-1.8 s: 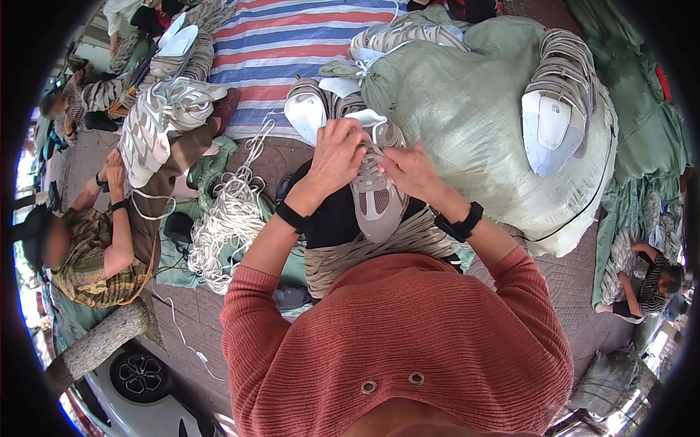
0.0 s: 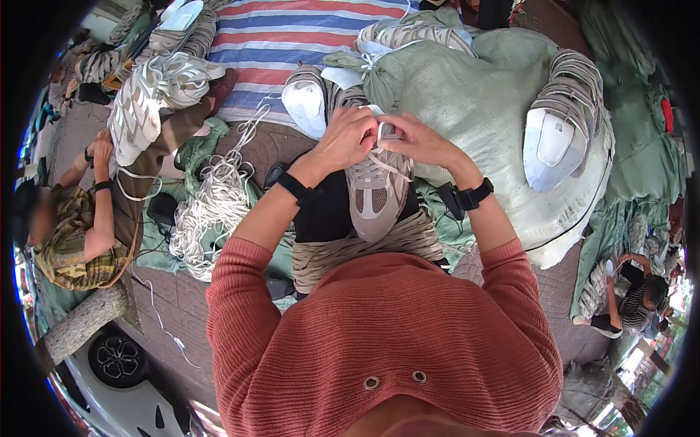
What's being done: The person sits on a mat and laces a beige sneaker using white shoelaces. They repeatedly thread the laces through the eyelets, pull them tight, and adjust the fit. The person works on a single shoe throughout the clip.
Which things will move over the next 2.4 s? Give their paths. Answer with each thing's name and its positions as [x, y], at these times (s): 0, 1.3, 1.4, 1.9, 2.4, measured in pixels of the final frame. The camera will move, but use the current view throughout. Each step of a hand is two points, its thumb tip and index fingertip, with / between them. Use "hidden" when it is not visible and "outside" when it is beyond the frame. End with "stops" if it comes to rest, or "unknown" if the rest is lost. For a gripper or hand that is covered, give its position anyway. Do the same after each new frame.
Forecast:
beige laced sneaker upper: [377, 184] [378, 175] [383, 173] [444, 113] [388, 170]
left hand: [370, 139]/[371, 134] [344, 143]/[343, 126] [343, 140]/[346, 122] [359, 156]/[350, 137] [367, 159]/[350, 133]
right hand: [385, 138]/[382, 121] [375, 104]/[371, 97] [379, 104]/[370, 97] [459, 95]/[452, 87] [426, 95]/[407, 92]

